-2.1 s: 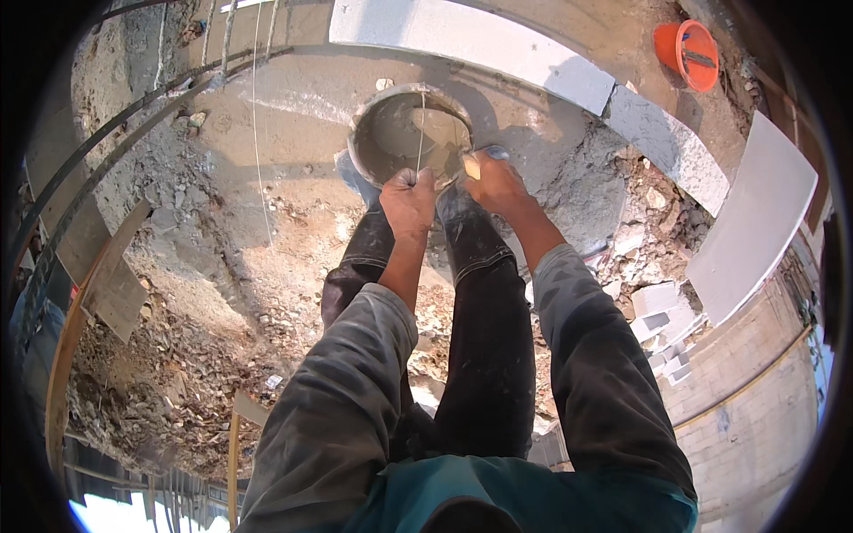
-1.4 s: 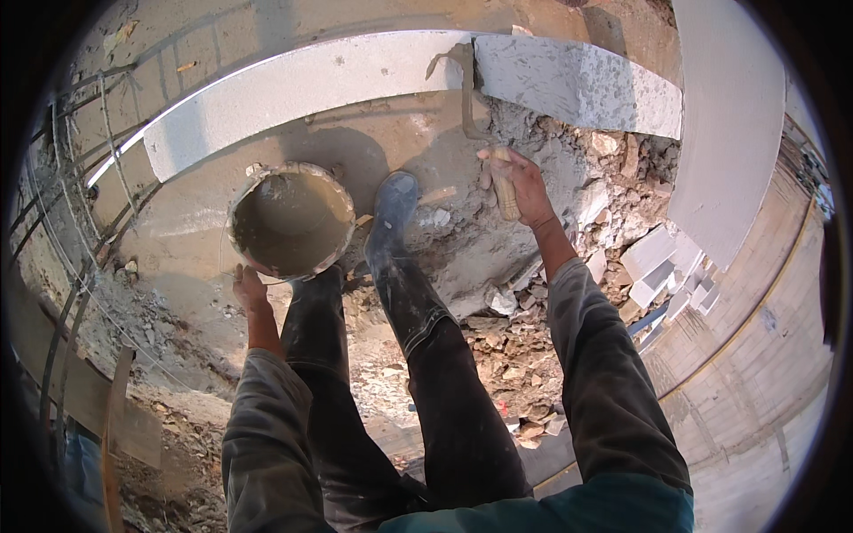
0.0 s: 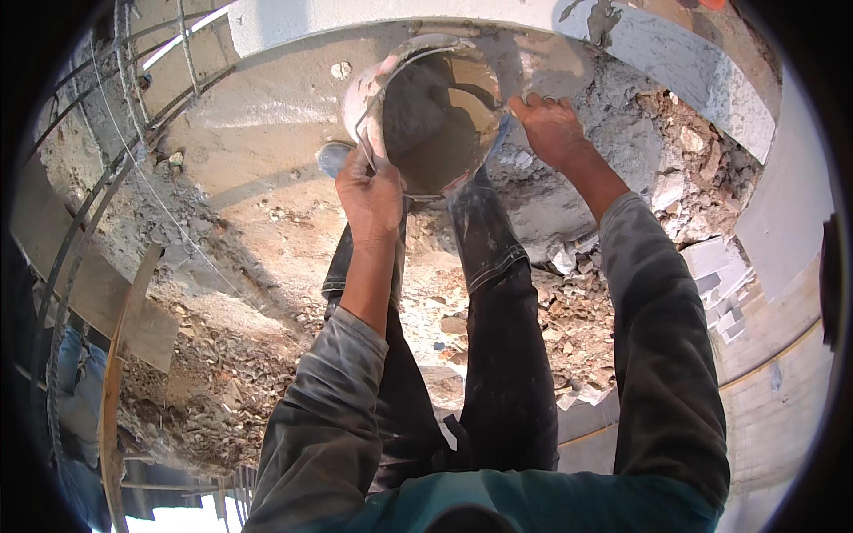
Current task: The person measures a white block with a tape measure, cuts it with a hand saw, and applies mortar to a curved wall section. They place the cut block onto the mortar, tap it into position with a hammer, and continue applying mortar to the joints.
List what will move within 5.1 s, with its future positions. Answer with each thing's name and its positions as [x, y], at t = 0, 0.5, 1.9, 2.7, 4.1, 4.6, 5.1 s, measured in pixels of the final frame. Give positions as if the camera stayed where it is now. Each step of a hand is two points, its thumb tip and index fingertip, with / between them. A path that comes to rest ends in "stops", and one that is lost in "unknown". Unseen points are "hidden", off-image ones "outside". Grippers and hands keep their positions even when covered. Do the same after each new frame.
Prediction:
mortar bucket with wire handle: [426, 117] [459, 132] [399, 169] [388, 185] [354, 177] [314, 212] [342, 202]
wooden-handled trowel: [490, 104] [450, 187] [647, 153] [599, 52] [425, 190] [576, 57] [546, 30]
left hand: [387, 165]/[392, 142] [381, 204]/[396, 151] [346, 241]/[350, 213] [343, 255]/[347, 231] [311, 259]/[305, 222] [290, 282]/[282, 250] [308, 280]/[304, 253]
right hand: [530, 123]/[515, 106] [491, 211]/[494, 180] [609, 169]/[610, 156] [570, 74]/[577, 68] [462, 228]/[462, 198] [562, 92]/[561, 90] [550, 52]/[533, 61]

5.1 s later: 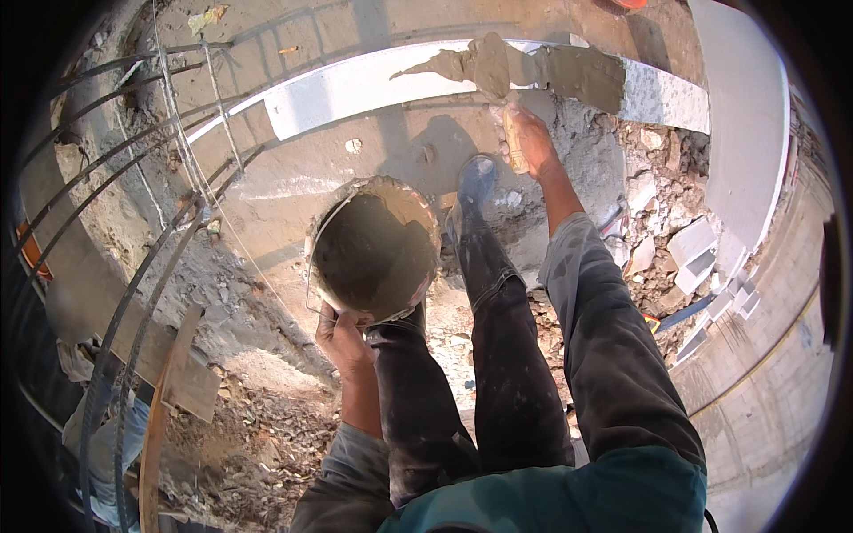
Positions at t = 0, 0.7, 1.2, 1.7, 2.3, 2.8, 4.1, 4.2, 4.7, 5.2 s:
mortar bucket with wire handle: [373, 251] [360, 256] [356, 246] [362, 236] [346, 233] [350, 259] [337, 234] [332, 227] [310, 230] [312, 240]
wooden-handled trowel: [501, 91] [402, 110] [454, 119] [412, 213] [407, 186] [413, 100] [424, 107] [508, 104] [515, 48] [408, 91]
left hand: [353, 314]/[347, 293] [350, 317]/[342, 298] [350, 308]/[338, 285] [346, 297]/[349, 279] [344, 290]/[335, 273] [350, 316]/[341, 294] [332, 280]/[319, 271] [331, 273]/[320, 269] [316, 282]/[317, 277] [318, 294]/[320, 288]
right hand: [507, 108]/[497, 118] [418, 140]/[424, 143] [477, 150]/[476, 153] [458, 247]/[445, 223] [443, 213]/[429, 176] [402, 148]/[410, 140] [435, 149]/[448, 135] [489, 142]/[495, 137] [547, 98]/[540, 70] [445, 133]/[441, 109]

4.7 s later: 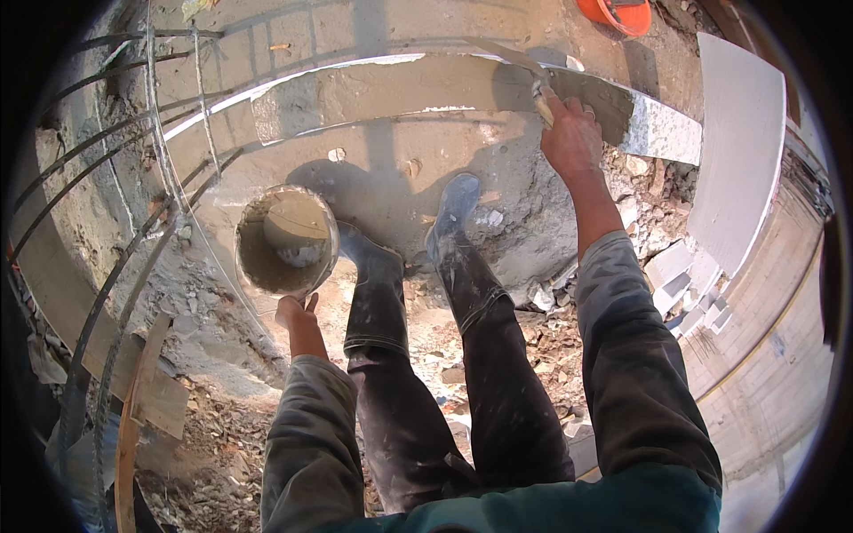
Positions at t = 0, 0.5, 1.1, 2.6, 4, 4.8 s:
mortar bucket with wire handle: [287, 240] [288, 250] [286, 255] [302, 257] stops
wooden-handled trowel: [520, 67] [407, 100] [473, 119] [317, 250] stops
long white concrete block: [741, 149] [741, 149] [741, 149] [741, 149] [741, 149] [728, 177]
left hand: [291, 295]/[292, 290] [292, 308]/[294, 300] [289, 316]/[290, 317] [335, 367]/[310, 344] [728, 242]/[723, 198] [715, 238]/[746, 192]
right hand: [549, 122]/[545, 93] [442, 150]/[440, 124] [462, 169]/[470, 160] [491, 271]/[502, 237] [730, 186]/[753, 183] [749, 185]/[751, 154]

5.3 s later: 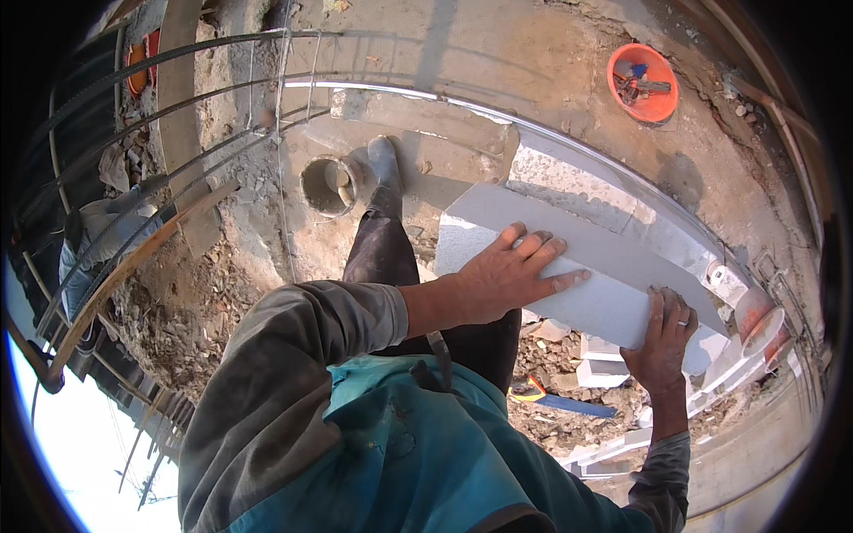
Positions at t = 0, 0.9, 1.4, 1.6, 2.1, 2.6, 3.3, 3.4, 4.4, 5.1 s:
long white concrete block: [580, 273] [329, 157] [352, 146] [353, 139] [385, 128] [397, 125] [394, 121] [394, 120] [403, 125] [408, 126]
left hand: [532, 283]/[582, 274] [284, 180]/[309, 154] [322, 167]/[346, 140] [319, 164]/[345, 133] [329, 137]/[360, 114] [333, 137]/[366, 109] [343, 140]/[374, 108] [342, 140]/[375, 108] [340, 138]/[369, 105] [336, 139]/[368, 101]
right hand: [632, 335]/[655, 286] [394, 205]/[384, 150] [430, 196]/[422, 138] [424, 190]/[419, 134] [426, 162]/[418, 117] [429, 157]/[423, 114] [431, 160]/[426, 113] [431, 160]/[426, 112] [427, 151]/[421, 108] [422, 144]/[420, 106]

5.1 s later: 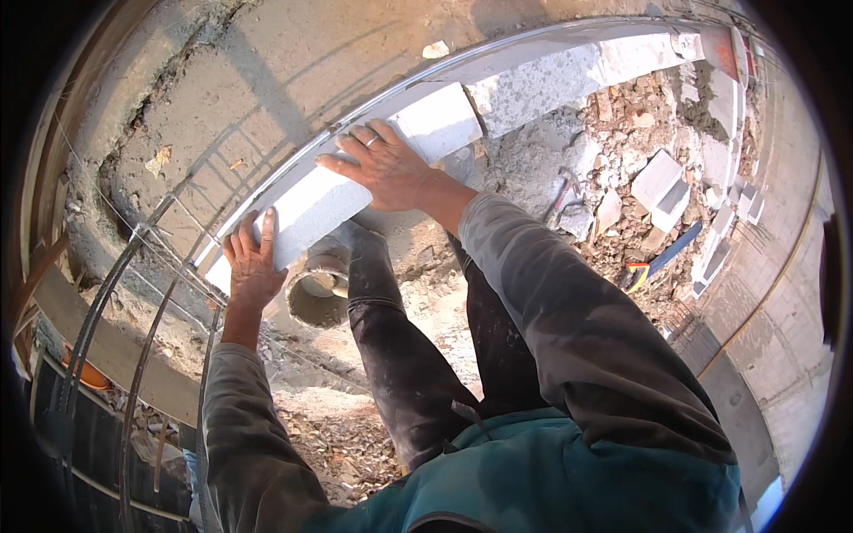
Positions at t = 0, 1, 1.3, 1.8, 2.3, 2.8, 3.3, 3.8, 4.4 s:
long white concrete block: [336, 184] [353, 175] [343, 175] [338, 182] [324, 196] [310, 210] [325, 200] [335, 184] [339, 184]
red-handled claw hammer: [558, 199] [609, 193] outside [422, 56] [347, 63] [246, 151] [257, 131] [487, 120] [498, 144]
left hand: [287, 264]/[274, 204] [387, 181]/[361, 124] [400, 184]/[381, 123] [407, 186]/[386, 123] [414, 166]/[393, 118] [406, 146]/[401, 125] [404, 154]/[391, 115] [411, 178]/[381, 126] [408, 178]/[379, 129]
right hand: [366, 185]/[325, 154] [584, 216]/[591, 205] [499, 32]/[488, 4] [456, 58]/[435, 48] [384, 63]/[359, 46] [273, 153]/[257, 143] [304, 121]/[281, 102] [547, 158]/[526, 123] [532, 167]/[518, 141]

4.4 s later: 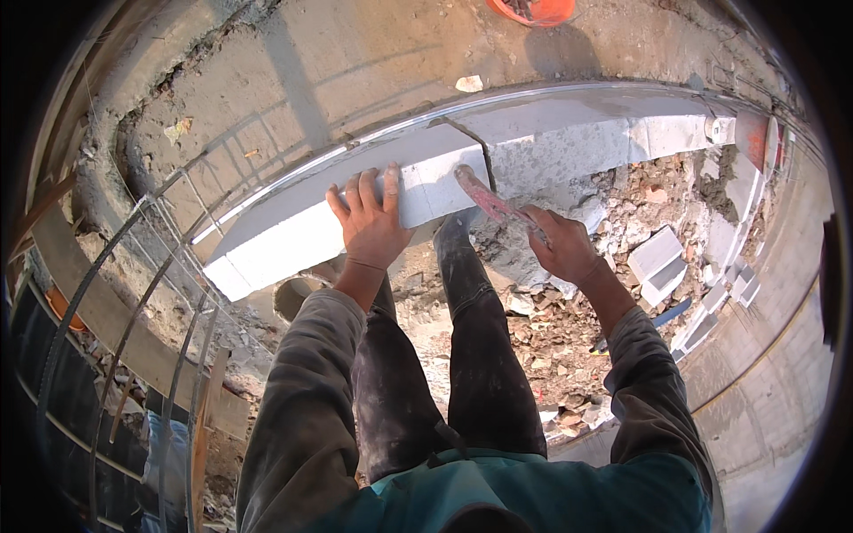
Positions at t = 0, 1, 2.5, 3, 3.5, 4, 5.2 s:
long white concrete block: [344, 207] [331, 214] [330, 216] [330, 221] [334, 217] [340, 215] [510, 146]
red-handled claw hammer: [504, 211] [411, 106] [430, 106] [361, 121] [402, 63] [437, 102] [656, 123]
left hand: [411, 214]/[394, 163] [415, 200]/[411, 159] [410, 203]/[408, 162] [409, 204]/[407, 162] [415, 203]/[408, 160] [414, 207]/[404, 162] [487, 16]/outside
right hand: [532, 230]/[525, 203] [427, 110]/[418, 96] [447, 112]/[435, 97] [373, 129]/[364, 114] [410, 82]/[404, 65] [458, 109]/[451, 95] [652, 134]/[654, 126]

